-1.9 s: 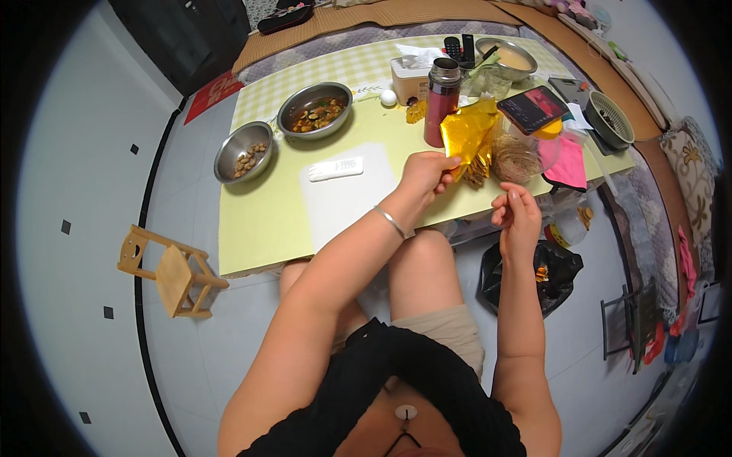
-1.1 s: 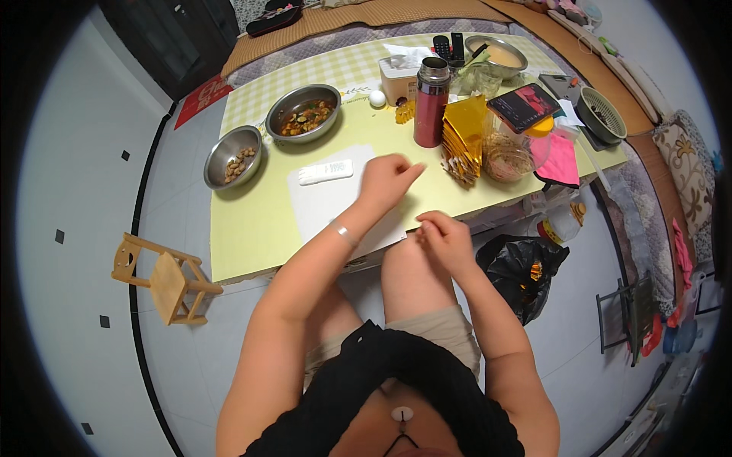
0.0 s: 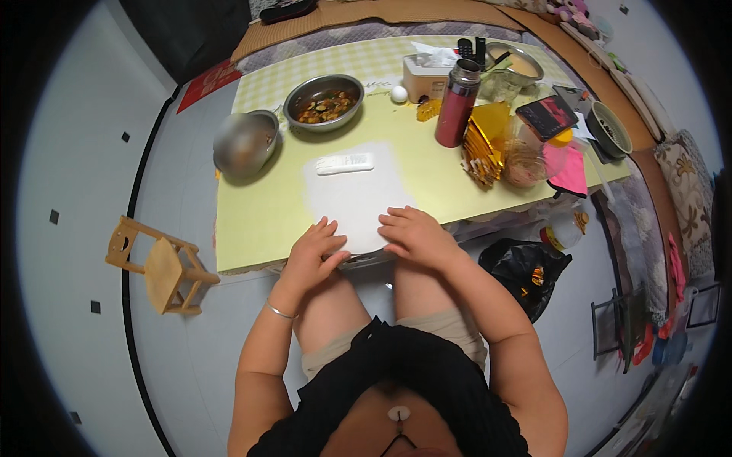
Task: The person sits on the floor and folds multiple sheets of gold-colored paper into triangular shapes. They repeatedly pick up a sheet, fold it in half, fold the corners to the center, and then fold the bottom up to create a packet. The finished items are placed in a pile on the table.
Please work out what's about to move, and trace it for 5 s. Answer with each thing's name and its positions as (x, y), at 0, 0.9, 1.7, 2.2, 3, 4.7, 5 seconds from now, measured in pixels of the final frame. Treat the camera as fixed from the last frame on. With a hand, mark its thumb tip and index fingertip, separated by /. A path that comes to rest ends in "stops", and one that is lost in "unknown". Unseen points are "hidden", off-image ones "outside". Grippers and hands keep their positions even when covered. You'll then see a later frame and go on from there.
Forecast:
gold foil paper sheet: (361, 217) (360, 203) (358, 195) (361, 194) (354, 197) (366, 205) (359, 209)
left hand: (345, 255)/(343, 240) (333, 229)/(328, 221) (324, 212)/(316, 221) (332, 207)/(325, 194) (317, 207)/(309, 193) (339, 217)/(344, 202) (325, 236)/(338, 216)
right hand: (388, 246)/(383, 230) (400, 197)/(404, 197) (396, 187)/(407, 190) (395, 187)/(406, 185) (397, 193)/(397, 178) (392, 196)/(390, 182) (386, 229)/(381, 196)

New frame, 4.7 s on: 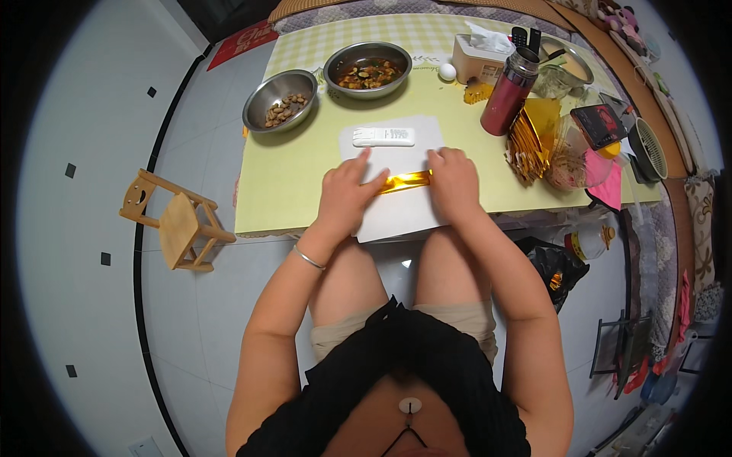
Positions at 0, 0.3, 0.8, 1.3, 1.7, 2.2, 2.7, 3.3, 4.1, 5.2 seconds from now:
gold foil paper sheet: (400, 182) (393, 184) (401, 183) (402, 176) (410, 124) (379, 194) (389, 180) (387, 194) (388, 189) (384, 194)
left hand: (370, 191)/(378, 176) (353, 208)/(369, 189) (412, 231)/(398, 180) (392, 194)/(379, 188) (372, 133)/(373, 133) (369, 186)/(388, 188) (386, 237)/(384, 222) (355, 200)/(346, 200) (398, 244)/(386, 193) (392, 258)/(380, 200)
right hand: (429, 176)/(429, 161) (417, 209)/(417, 175) (433, 188)/(431, 172) (425, 175)/(425, 169) (433, 159)/(459, 120) (443, 213)/(426, 195) (418, 228)/(420, 222) (415, 183)/(424, 180) (423, 179)/(432, 182) (400, 231)/(402, 184)

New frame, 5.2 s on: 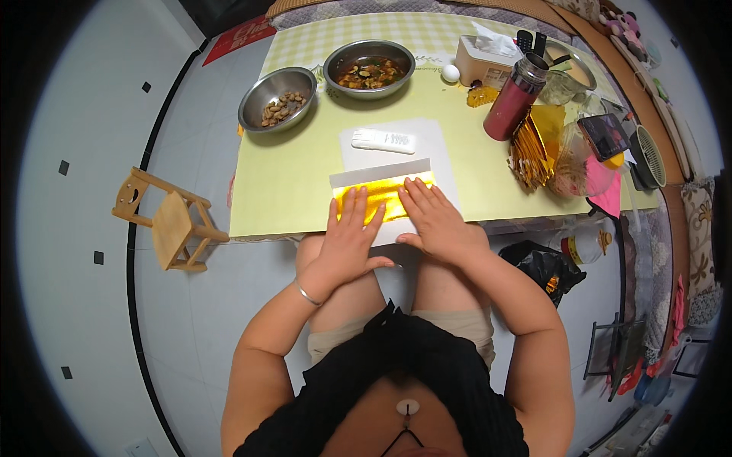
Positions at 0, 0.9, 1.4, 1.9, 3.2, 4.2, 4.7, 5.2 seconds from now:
gold foil paper sheet: (384, 198) (373, 178) (367, 175) (372, 183) (385, 196) (384, 195) (390, 194) (388, 201)
left hand: (391, 263)/(380, 204) (393, 197)/(382, 201) (391, 187)/(379, 193) (349, 208)/(356, 193) (356, 213)/(355, 203) (363, 191)/(351, 189) (361, 214)/(365, 196) (370, 193)/(362, 181)
right hand: (400, 236)/(403, 188) (409, 188)/(419, 188) (394, 224)/(396, 183) (391, 249)/(378, 204) (384, 218)/(392, 213) (389, 211)/(387, 187) (387, 211)/(384, 186) (396, 200)/(389, 167)

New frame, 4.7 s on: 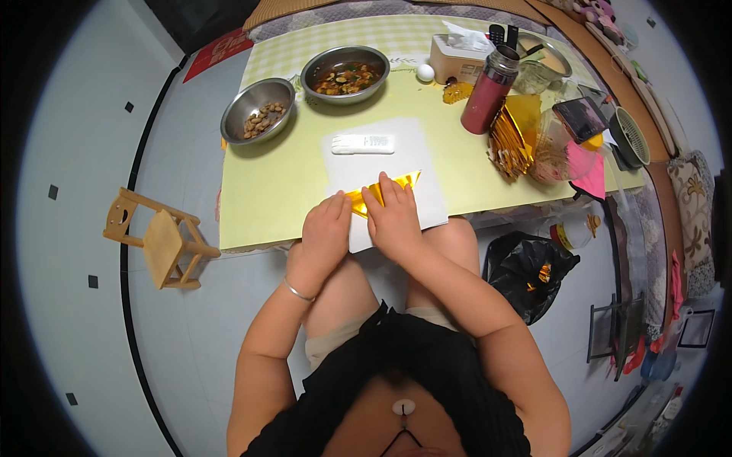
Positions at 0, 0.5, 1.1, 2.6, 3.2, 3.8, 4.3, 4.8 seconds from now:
gold foil paper sheet: (373, 195) (372, 202) (378, 204) (375, 194) (375, 186) (429, 186) (519, 123) (518, 109)
left hand: (346, 217)/(349, 199) (354, 196)/(345, 185) (358, 197)/(364, 189) (340, 212)/(337, 204) (330, 202)/(330, 197) (389, 199)/(385, 198) (495, 144)/(492, 151) (508, 133)/(504, 136)
right hand: (372, 213)/(366, 188) (380, 201)/(371, 169) (386, 190)/(374, 180) (414, 198)/(413, 185) (420, 192)/(415, 187) (479, 188)/(477, 175) (548, 219)/(542, 210) (539, 230)/(532, 223)

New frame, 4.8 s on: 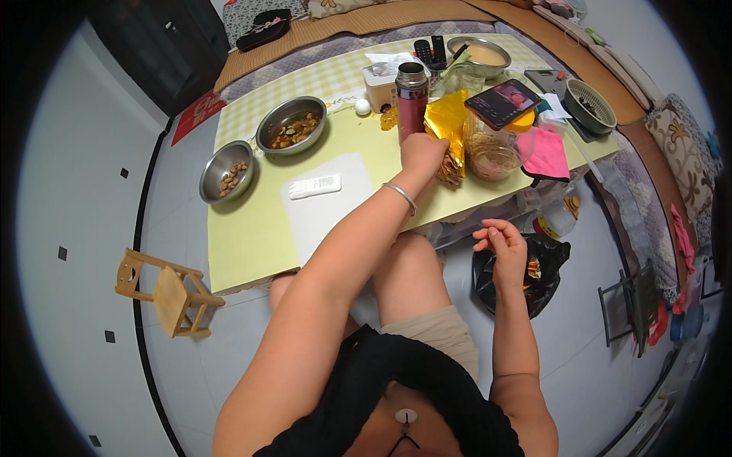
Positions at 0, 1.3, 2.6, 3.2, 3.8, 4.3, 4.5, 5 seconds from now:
gold foil paper sheet: hidden (346, 225) (332, 210) (334, 221) (334, 214) (332, 220) (331, 212) (326, 215)
left hand: (444, 142)/(441, 147) (337, 255)/(328, 233) (308, 232)/(303, 236) (311, 234)/(303, 241) (311, 235)/(304, 240) (309, 243)/(302, 248) (304, 238)/(298, 246) (301, 235)/(293, 237)
right hand: (492, 228)/(484, 222) (442, 241)/(436, 236) (368, 191)/(372, 193) (335, 188)/(331, 179) (343, 166)/(351, 157) (373, 205)/(379, 203) (367, 196)/(376, 198) (362, 195)/(372, 194)

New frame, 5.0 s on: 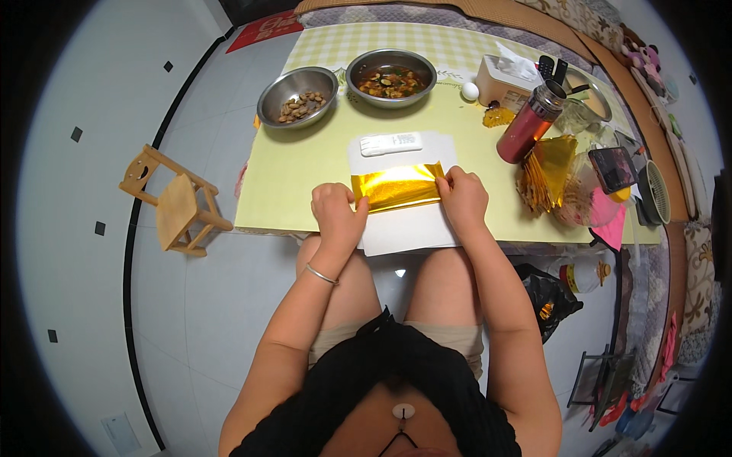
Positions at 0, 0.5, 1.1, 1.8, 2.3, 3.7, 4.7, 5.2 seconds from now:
gold foil paper sheet: (397, 187) (401, 186) (400, 189) (398, 189) (398, 188) (412, 200) (408, 200) (415, 200)
left hand: (360, 198)/(351, 198) (391, 245)/(395, 204) (363, 192)/(353, 176) (365, 192)/(358, 183) (352, 175)/(352, 175) (373, 209)/(358, 214) (386, 217)/(404, 206) (401, 247)/(387, 200)
right hand: (440, 180)/(449, 184) (402, 225)/(403, 188) (439, 179)/(440, 163) (438, 179)/(443, 162) (439, 177)/(443, 161) (453, 191)/(456, 197) (420, 219)/(418, 190) (443, 217)/(444, 188)

